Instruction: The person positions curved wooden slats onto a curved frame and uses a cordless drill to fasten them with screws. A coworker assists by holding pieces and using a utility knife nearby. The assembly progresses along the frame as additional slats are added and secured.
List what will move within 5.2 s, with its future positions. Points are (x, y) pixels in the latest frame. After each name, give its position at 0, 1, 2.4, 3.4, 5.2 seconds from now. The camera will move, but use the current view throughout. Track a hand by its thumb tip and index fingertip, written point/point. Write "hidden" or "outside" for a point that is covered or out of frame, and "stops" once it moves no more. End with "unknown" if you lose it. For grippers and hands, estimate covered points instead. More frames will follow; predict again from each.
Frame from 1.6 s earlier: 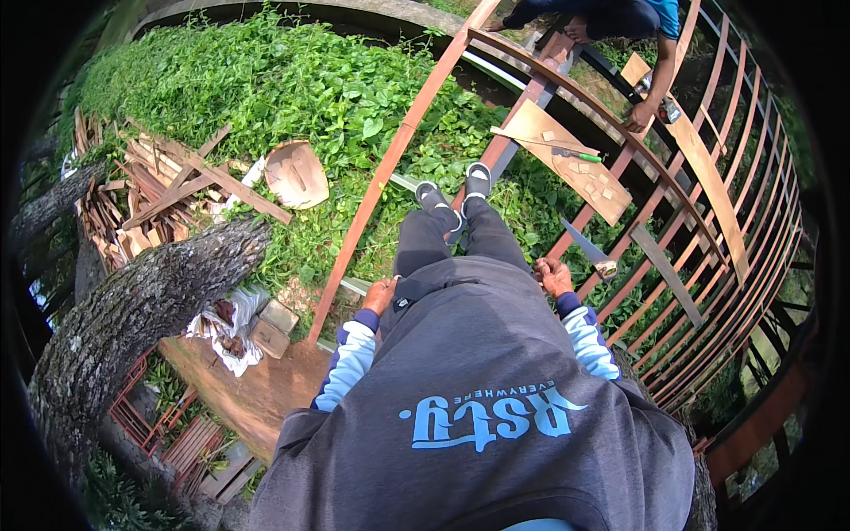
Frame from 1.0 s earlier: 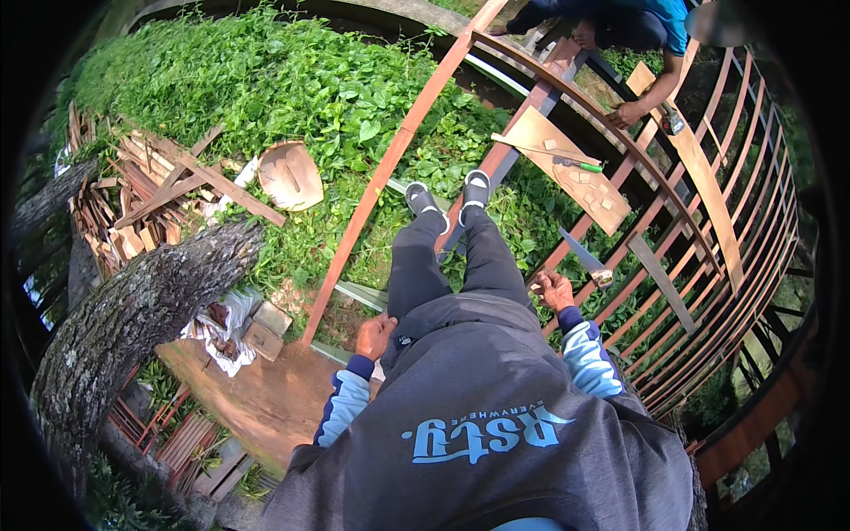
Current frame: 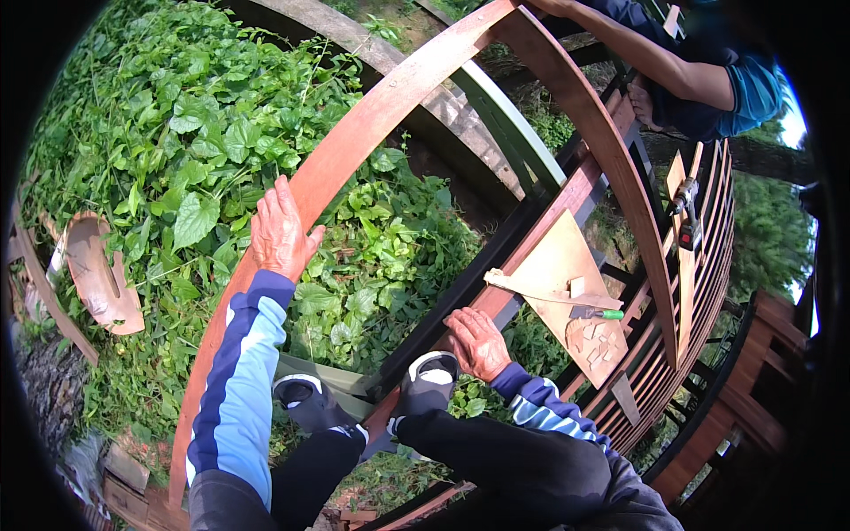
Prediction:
left hand: (318, 230)/(281, 180) (292, 229)/(267, 193) (305, 218)/(282, 183) (300, 220)/(279, 187) (292, 218)/(273, 182)
right hand: (453, 341)/(450, 322) (430, 309)/(433, 301) (443, 314)/(440, 300) (437, 313)/(436, 300) (430, 315)/(435, 309)

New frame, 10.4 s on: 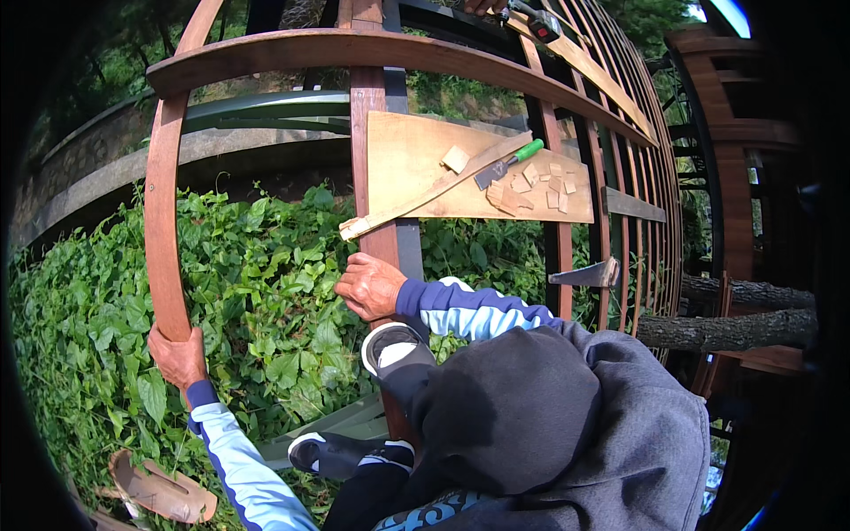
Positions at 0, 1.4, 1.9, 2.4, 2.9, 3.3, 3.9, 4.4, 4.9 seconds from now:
left hand: (190, 332)/(157, 322) (199, 324)/(166, 319) (201, 323)/(167, 316) (150, 375)/(151, 353) (204, 338)/(166, 340) (199, 350)/(167, 344) (202, 347)/(166, 338) (212, 344)/(174, 344) (209, 350)/(174, 351)
right hand: (350, 302)/(345, 293) (359, 293)/(349, 285) (241, 236)/(205, 218) (211, 245)/(171, 241) (237, 315)/(204, 298) (344, 172)/(338, 145) (545, 74)/(553, 59) (528, 59)/(537, 46) (561, 44)/(559, 32)

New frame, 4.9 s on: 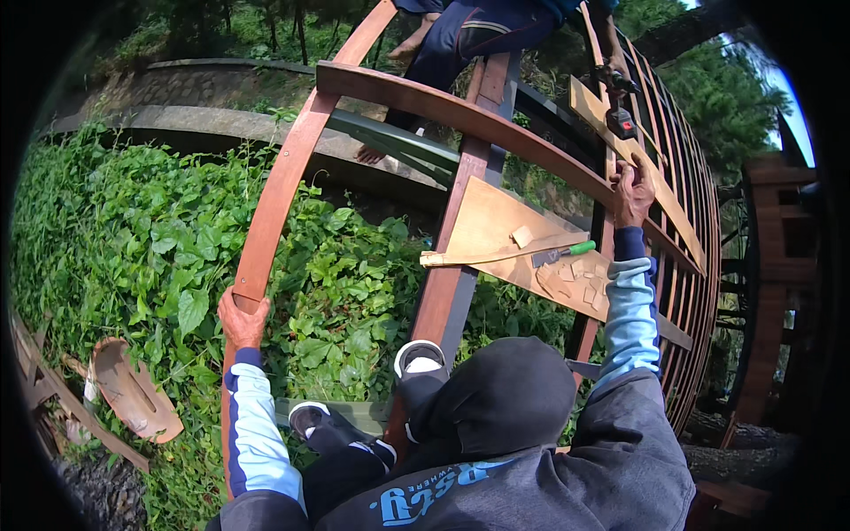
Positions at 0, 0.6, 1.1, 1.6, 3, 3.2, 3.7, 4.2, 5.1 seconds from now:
grey cordless drill: (616, 96) (616, 96) (587, 73) (427, 115) (364, 151) (366, 159) (356, 167) (340, 163) (318, 155)
left hand: (264, 301)/(233, 286) (259, 303)/(229, 288) (249, 276)/(215, 273) (411, 201)/(384, 167) (309, 266)/(299, 280) (203, 359)/(210, 352) (265, 261)/(276, 281) (244, 264)/(270, 267) (230, 266)/(262, 264)
right hand: (628, 165)/(629, 154) (640, 100)/(632, 107) (586, 57)/(581, 61) (422, 133)/(438, 126) (297, 255)/(282, 245) (282, 263)/(278, 250) (267, 256)/(275, 256) (266, 269)/(272, 261) (255, 275)/(266, 264)

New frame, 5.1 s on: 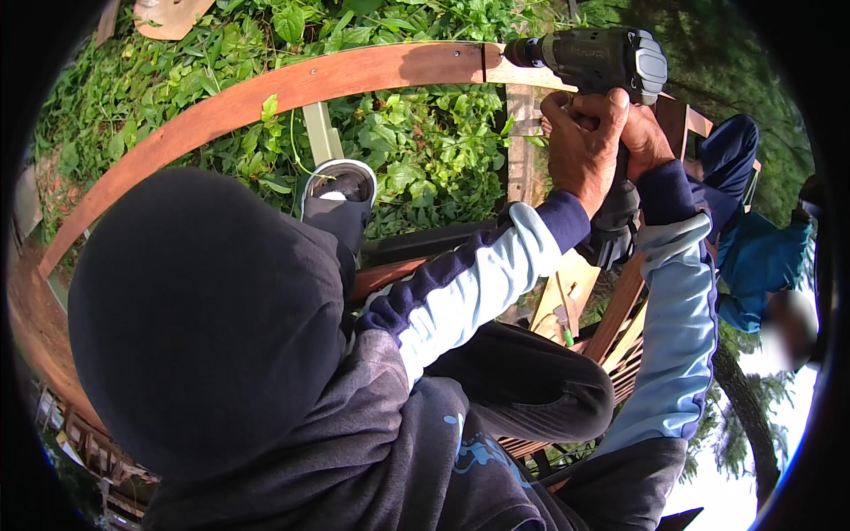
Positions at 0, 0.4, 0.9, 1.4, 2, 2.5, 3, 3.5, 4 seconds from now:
grey cordless drill: (604, 100) (610, 100) (611, 97) (610, 95) (614, 103) (608, 133) (611, 137) stops
left hand: (624, 99)/(567, 96) (636, 101)/(580, 97) (637, 102)/(578, 97) (634, 102)/(583, 99) (641, 112)/(578, 102) (557, 106)/(571, 112) (560, 95)/(576, 101) (560, 86)/(578, 112) (556, 83)/(576, 114)
right hand: (585, 107)/(577, 105) (591, 107)/(579, 101) (599, 122)/(587, 104) (591, 113)/(582, 111) (597, 124)/(586, 113) (592, 125)/(582, 119) (601, 121)/(589, 117) (597, 126)/(581, 121) (594, 127)/(583, 123)

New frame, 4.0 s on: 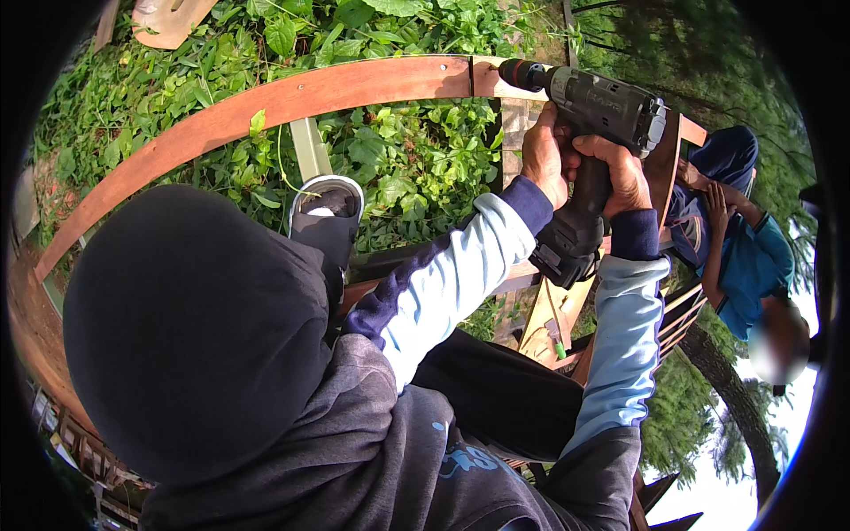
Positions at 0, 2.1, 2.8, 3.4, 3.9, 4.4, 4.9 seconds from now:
grey cordless drill: (598, 153) (593, 153) (618, 211) (602, 269) (573, 271) (564, 269) (561, 269)
left hand: (544, 95)/(564, 127) (554, 118)/(576, 124) (600, 172)/(614, 175) (465, 94)/(447, 45) (462, 89)/(474, 42) (459, 86)/(468, 45) (457, 89)/(469, 47)
right hand: (582, 140)/(572, 136) (574, 155)/(571, 139) (589, 228)/(590, 210) (595, 261)/(600, 241) (565, 266)/(574, 247) (555, 266)/(564, 251) (547, 264)/(559, 249)

